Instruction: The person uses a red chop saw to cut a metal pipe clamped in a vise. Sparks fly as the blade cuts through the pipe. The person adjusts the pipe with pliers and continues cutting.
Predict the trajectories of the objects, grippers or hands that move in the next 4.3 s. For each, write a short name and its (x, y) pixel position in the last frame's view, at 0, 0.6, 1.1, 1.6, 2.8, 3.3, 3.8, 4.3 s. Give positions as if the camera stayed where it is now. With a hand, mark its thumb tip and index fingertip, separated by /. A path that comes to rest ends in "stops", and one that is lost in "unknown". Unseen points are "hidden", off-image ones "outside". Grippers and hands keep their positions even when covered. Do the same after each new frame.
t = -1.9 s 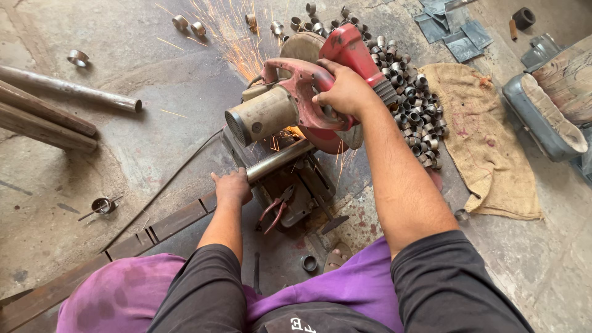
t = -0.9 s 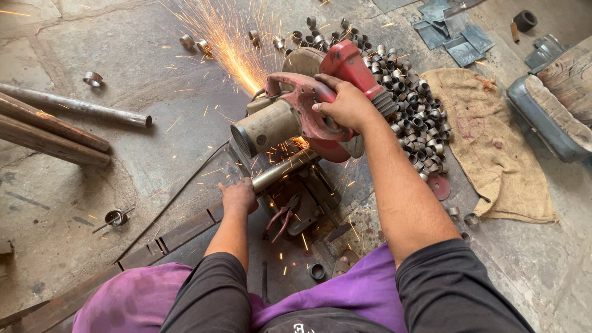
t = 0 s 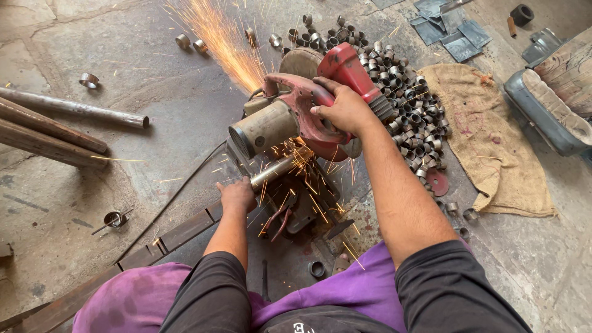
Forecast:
red chop saw: (305, 114) (307, 117) (308, 118) (310, 119) (311, 125) (312, 127) (313, 130) (302, 106)
right hand: (315, 114)/(318, 81) (318, 121)/(321, 89) (315, 124)/(319, 89) (319, 131)/(324, 96) (329, 144)/(329, 110) (332, 146)/(330, 113) (331, 147)/(329, 113) (310, 95)/(300, 62)

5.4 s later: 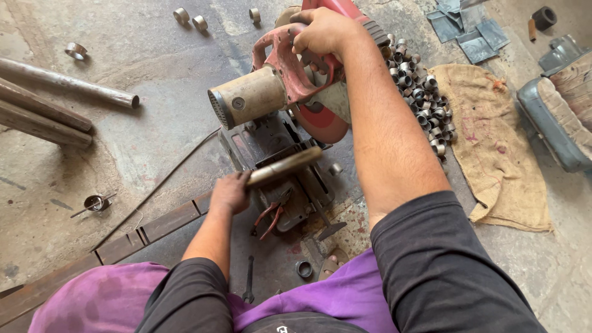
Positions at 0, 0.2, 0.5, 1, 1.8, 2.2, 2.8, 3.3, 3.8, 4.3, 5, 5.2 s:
red chop saw: (298, 81) (296, 82) (296, 81) (295, 88) (301, 105) (302, 106) (304, 107) (304, 109) (305, 112) (307, 115) stops
right hand: (297, 51)/(290, 17) (297, 53)/(290, 21) (297, 55)/(289, 22) (306, 76)/(299, 39) (313, 103)/(310, 67) (314, 104)/(314, 69) (316, 107)/(316, 73) (317, 111)/(317, 77) (319, 118)/(319, 84) (320, 124)/(321, 89) (322, 132)/(326, 97) (322, 133)/(327, 98)

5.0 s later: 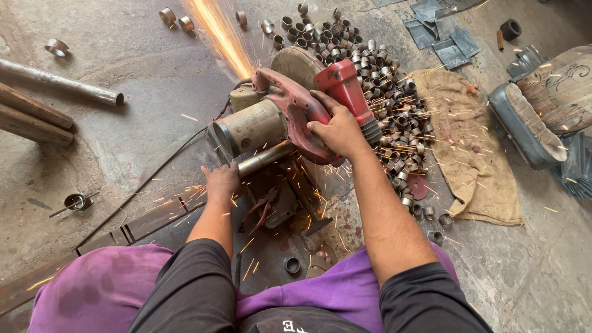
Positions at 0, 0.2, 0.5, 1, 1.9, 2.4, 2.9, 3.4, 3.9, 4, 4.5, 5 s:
red chop saw: (296, 113) (296, 113) (297, 115) (298, 117) (299, 120) (300, 121) (288, 82) (278, 69) (277, 72) (276, 72) (276, 74) (282, 84)
left hand: (234, 174)/(234, 164) (238, 181)/(234, 168) (234, 176)/(234, 168) (234, 178)/(234, 169) (234, 179)/(236, 172) (234, 179)/(236, 171) (238, 182)/(235, 165) (235, 173)/(236, 151) (242, 174)/(241, 152) (247, 176)/(240, 153) (239, 171)/(238, 157) (241, 172)/(240, 161)
right hand: (310, 127)/(314, 91) (310, 129)/(315, 93) (311, 132)/(315, 97) (313, 137)/(318, 104) (314, 141)/(319, 109) (317, 144)/(320, 112) (297, 72)/(295, 37) (285, 46)/(281, 16) (283, 49)/(280, 18) (282, 49)/(280, 19) (282, 53)/(279, 23) (294, 72)/(297, 56)

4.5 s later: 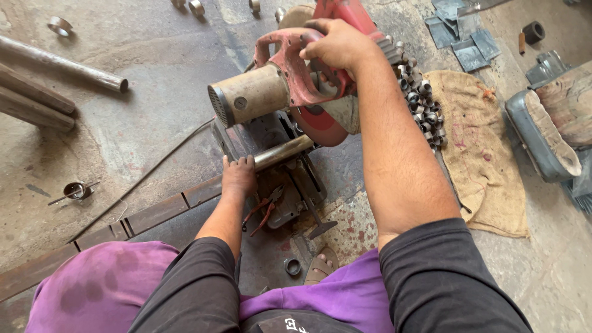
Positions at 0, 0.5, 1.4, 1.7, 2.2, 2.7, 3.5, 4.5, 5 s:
red chop saw: (296, 79) (302, 89) (304, 98) (306, 97) (307, 99) (308, 100) (309, 102) (308, 105) (309, 108)
right hand: (304, 58)/(302, 28) (314, 78)/(318, 62) (317, 94)/(320, 85) (317, 96)/(321, 90) (317, 96)/(322, 88) (318, 98)/(319, 85) (320, 103)/(322, 86) (319, 111)/(323, 92) (321, 118)/(324, 99)

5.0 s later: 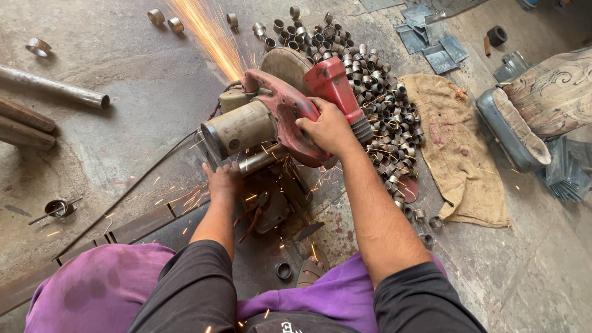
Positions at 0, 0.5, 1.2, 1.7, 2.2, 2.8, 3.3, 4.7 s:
red chop saw: (286, 114) (286, 115) (287, 118) (288, 120) (288, 121) (289, 121) (291, 128) (265, 101)
short shiny metal pipe: (261, 161) (261, 160) (260, 160) (260, 162) (260, 162) (262, 161) (263, 165) (231, 158)
left hand: (233, 175)/(234, 164) (235, 178)/(234, 167) (234, 178)/(234, 170) (234, 179)/(236, 171) (234, 179)/(238, 168) (236, 174)/(241, 169) (243, 174)/(232, 175) (218, 188)/(206, 170)
right hand: (299, 123)/(301, 103) (300, 127)/(303, 107) (302, 135)/(306, 115) (302, 139)/(307, 118) (304, 142)/(307, 120) (305, 143)/(309, 122) (309, 147)/(316, 124) (270, 70)/(275, 68)

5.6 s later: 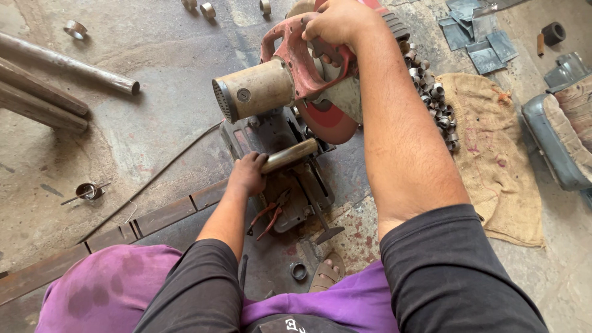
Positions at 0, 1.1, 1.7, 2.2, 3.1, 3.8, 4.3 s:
red chop saw: (302, 73) (303, 83) (304, 83) (309, 92) (311, 96) (316, 96) (312, 99)
left hand: (261, 177)/(266, 156) (257, 176)/(251, 156) stops
right hand: (310, 38)/(315, 13) (310, 57)/(311, 46) (313, 58)/(314, 48) (320, 78)/(322, 81) (320, 90)/(324, 88) (320, 89)/(324, 85) (318, 96)/(325, 89)

